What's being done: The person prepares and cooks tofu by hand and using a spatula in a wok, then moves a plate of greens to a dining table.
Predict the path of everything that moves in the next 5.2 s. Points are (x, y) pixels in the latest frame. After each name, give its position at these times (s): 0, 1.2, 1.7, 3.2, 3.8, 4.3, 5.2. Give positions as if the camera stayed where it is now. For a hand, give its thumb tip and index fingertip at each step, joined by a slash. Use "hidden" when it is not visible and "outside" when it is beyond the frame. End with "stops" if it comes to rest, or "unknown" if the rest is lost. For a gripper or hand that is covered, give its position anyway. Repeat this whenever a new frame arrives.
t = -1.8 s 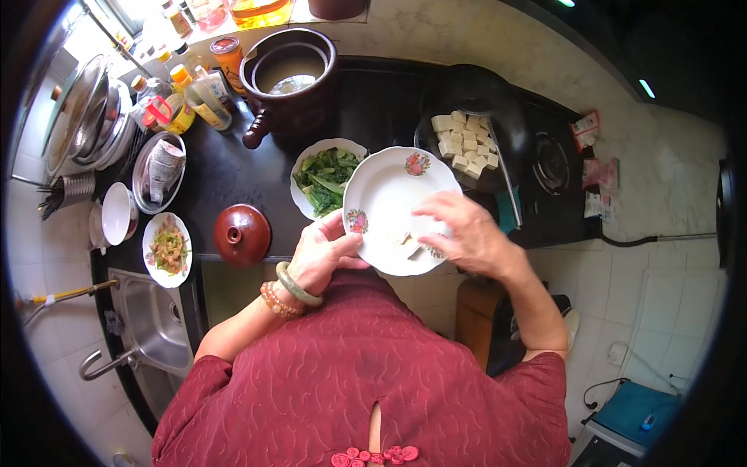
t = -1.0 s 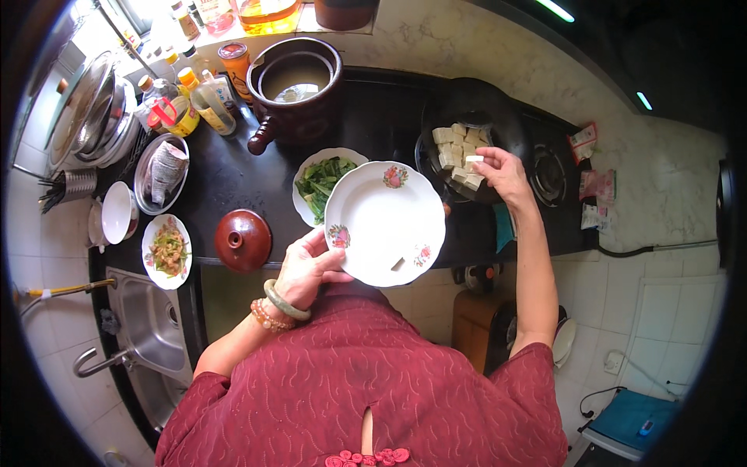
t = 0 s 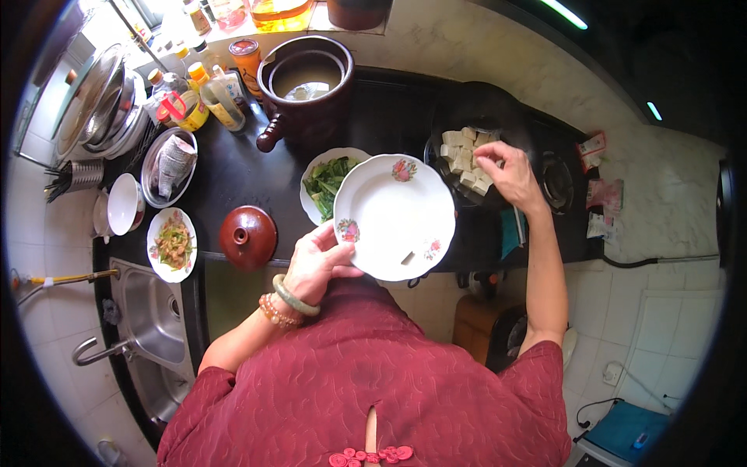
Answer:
white plate with flower pattern: (394, 217) (410, 202) (366, 192) (234, 180) stops
white tofu cube: (405, 256) (513, 148) (505, 149) hidden hidden hidden hidden
metal spatula: (512, 193) (512, 193) (512, 193) (507, 178) (479, 182) (479, 182) (493, 217)
left hand: (352, 245)/(356, 224) (351, 238)/(349, 218) (327, 234)/(324, 213) (221, 213)/(220, 200) (203, 213)/(186, 208) (422, 236)/(424, 241) (437, 238)/(434, 249)
right hand: (480, 161)/(479, 155) (518, 148)/(511, 125) (540, 165)/(542, 146) (500, 218)/(509, 210) (485, 219)/(497, 209) (519, 218)/(524, 221) (466, 273)/(454, 280)

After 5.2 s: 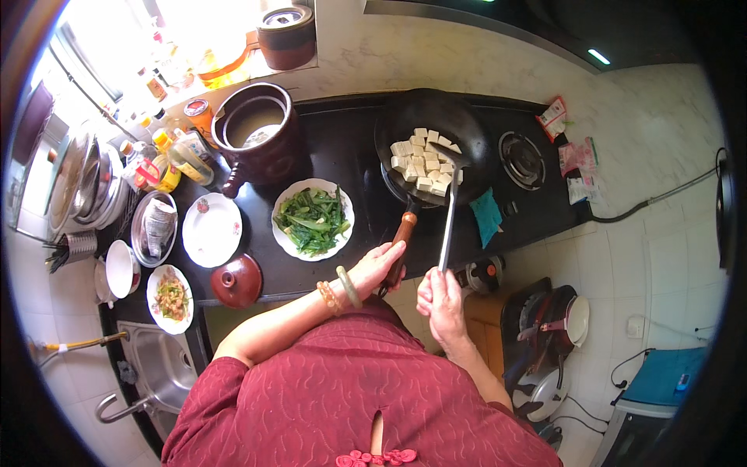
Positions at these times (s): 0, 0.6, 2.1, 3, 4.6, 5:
metal spatula: (452, 210) (420, 220) (408, 222) stops
left hand: (403, 243)/(405, 255) (395, 244)/(401, 252) (362, 256)/(367, 245) (367, 239)/(385, 253) (361, 245)/(381, 255) (370, 249)/(387, 261)
right hand: (437, 270)/(428, 278) (410, 267)/(402, 275) (496, 202)/(489, 220) (390, 293)/(409, 274) (449, 277)/(445, 279) (420, 274)/(417, 271)

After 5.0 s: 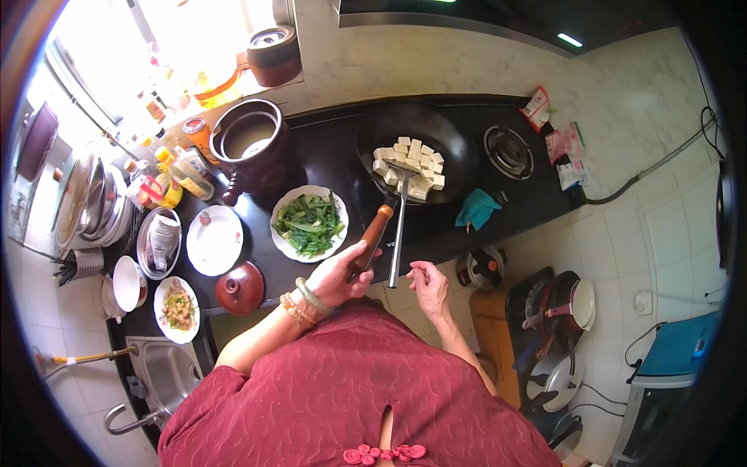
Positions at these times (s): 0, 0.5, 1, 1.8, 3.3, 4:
right hand: (416, 267)/(413, 265) (417, 274)/(411, 265) (404, 274)/(407, 265) (466, 231)/(463, 235) (428, 331)/(430, 330) (414, 327)/(411, 328)

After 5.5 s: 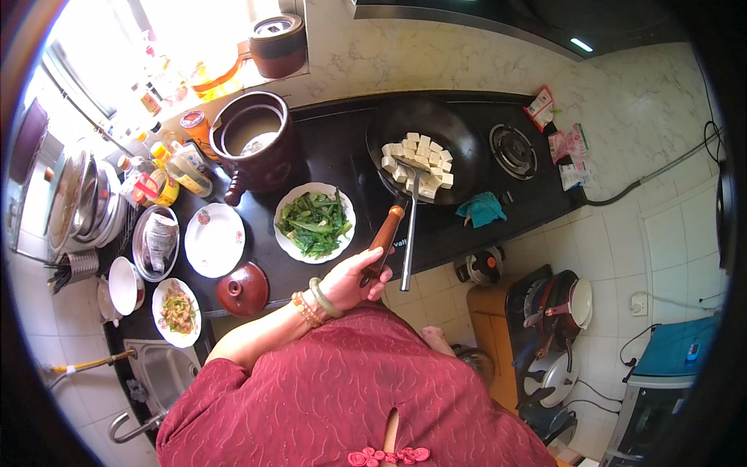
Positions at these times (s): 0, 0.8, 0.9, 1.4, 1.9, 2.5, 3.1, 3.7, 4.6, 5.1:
metal spatula: (412, 222) (412, 222) (412, 222) (412, 222) (412, 222) (417, 222) (466, 201) (465, 204) (455, 206) (455, 207)
left hand: (377, 249)/(395, 251) (378, 234)/(401, 252) (381, 236)/(401, 251) (393, 240)/(400, 252) (396, 242)/(403, 251) stops
right hand: (422, 330)/(420, 332) (423, 334)/(420, 336) (423, 334)/(420, 335) (420, 314)/(419, 310) (419, 276)/(428, 241) (416, 270)/(411, 259) (520, 236)/(504, 228) (517, 231)/(498, 229) (486, 233)/(483, 224) (459, 263)/(464, 254)

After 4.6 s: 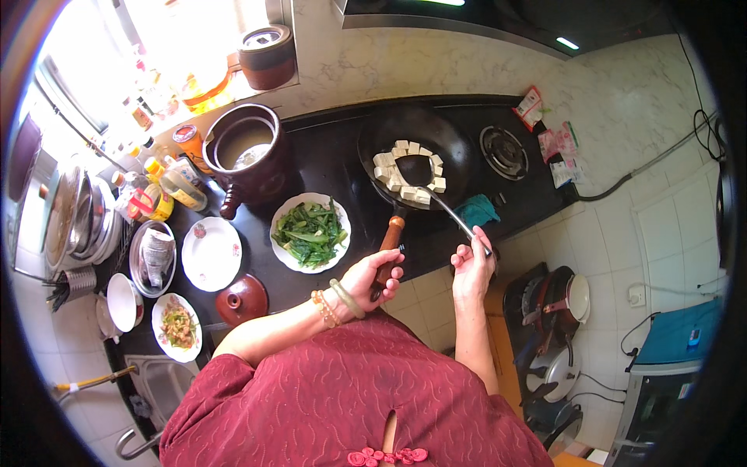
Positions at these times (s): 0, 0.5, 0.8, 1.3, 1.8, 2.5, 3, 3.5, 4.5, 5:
black wok with wooden handle: (414, 158) (413, 157) (412, 157) (416, 158) (413, 158) (414, 157) (416, 159) (415, 158) (406, 157) (397, 168)
left hand: (396, 251)/(401, 260) (396, 251)/(401, 260) (397, 251)/(401, 260) (401, 256)/(406, 258) (398, 255)/(402, 259) (397, 255)/(402, 259) (398, 255)/(404, 259) (401, 255)/(400, 260) (401, 254)/(397, 260) (414, 249)/(410, 255)
right hand: (480, 235)/(477, 226) (455, 266)/(459, 257) (416, 342)/(416, 346) (418, 332)/(415, 338) (419, 335)/(417, 340) (420, 336)/(418, 341) (421, 338)/(417, 343) (420, 337)/(417, 341) (419, 333)/(421, 339) (428, 302)/(432, 308)

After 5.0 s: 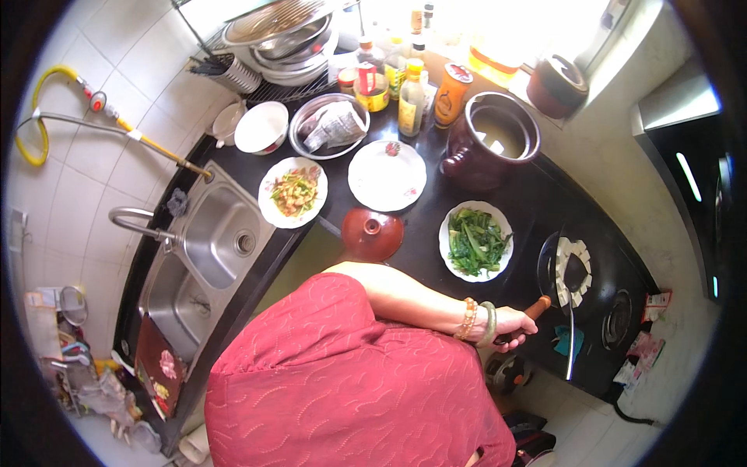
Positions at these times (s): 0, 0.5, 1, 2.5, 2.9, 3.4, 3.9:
right hand: (469, 364)/(465, 371) (473, 362)/(470, 369) (474, 356)/(471, 363) (474, 355)/(471, 362) (463, 367)/(460, 372) (441, 373)/(437, 377) unknown

